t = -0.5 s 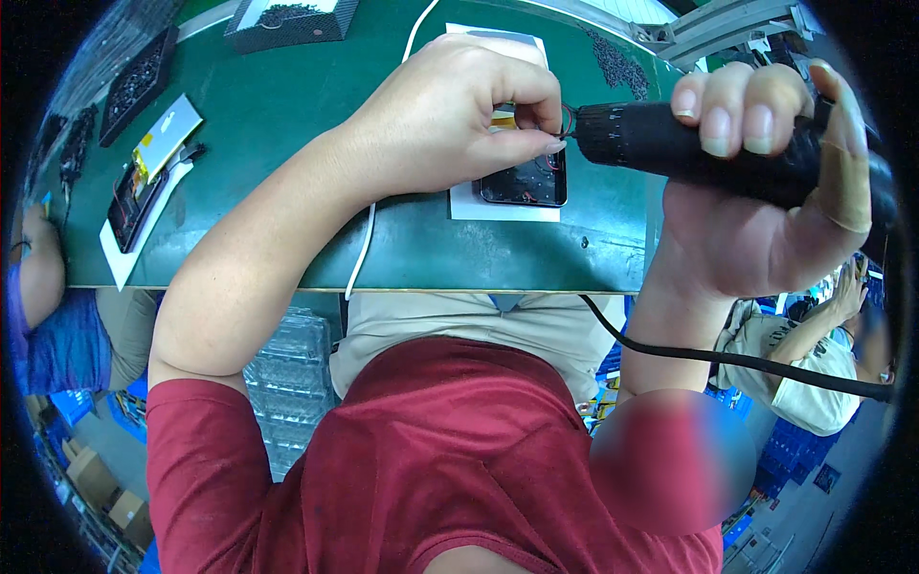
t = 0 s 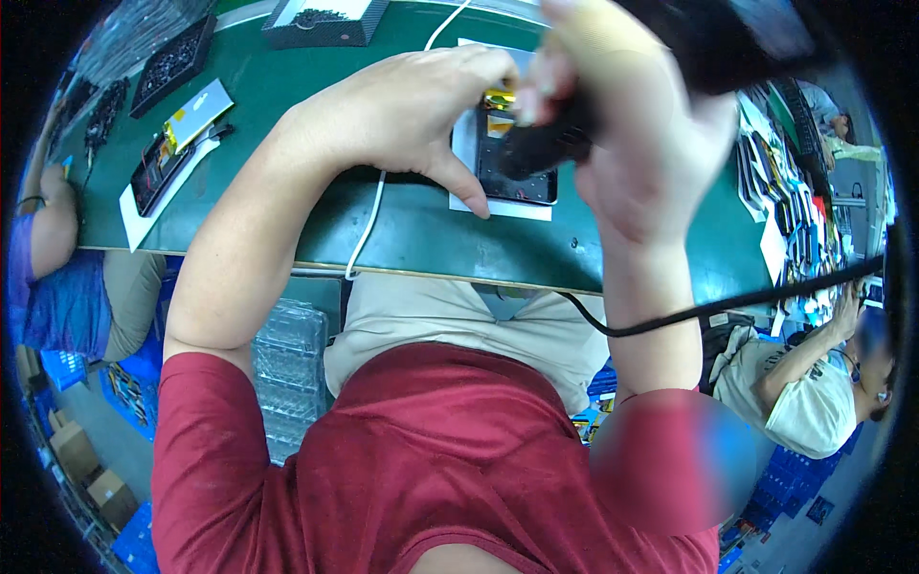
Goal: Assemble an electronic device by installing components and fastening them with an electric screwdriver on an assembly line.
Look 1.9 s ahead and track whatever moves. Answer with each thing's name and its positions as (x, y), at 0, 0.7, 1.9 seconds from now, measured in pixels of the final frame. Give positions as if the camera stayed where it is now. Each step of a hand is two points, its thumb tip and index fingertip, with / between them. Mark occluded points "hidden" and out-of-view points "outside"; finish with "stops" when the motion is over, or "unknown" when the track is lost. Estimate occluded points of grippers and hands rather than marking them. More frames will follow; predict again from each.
black corded electric screwdriver: (653, 79) (573, 88) (558, 66)
left hand: (476, 200)/(509, 94) (493, 211)/(461, 136) (510, 205)/(475, 127)
right hand: (568, 4)/outside (453, 22)/(491, 23) (467, 105)/(489, 88)

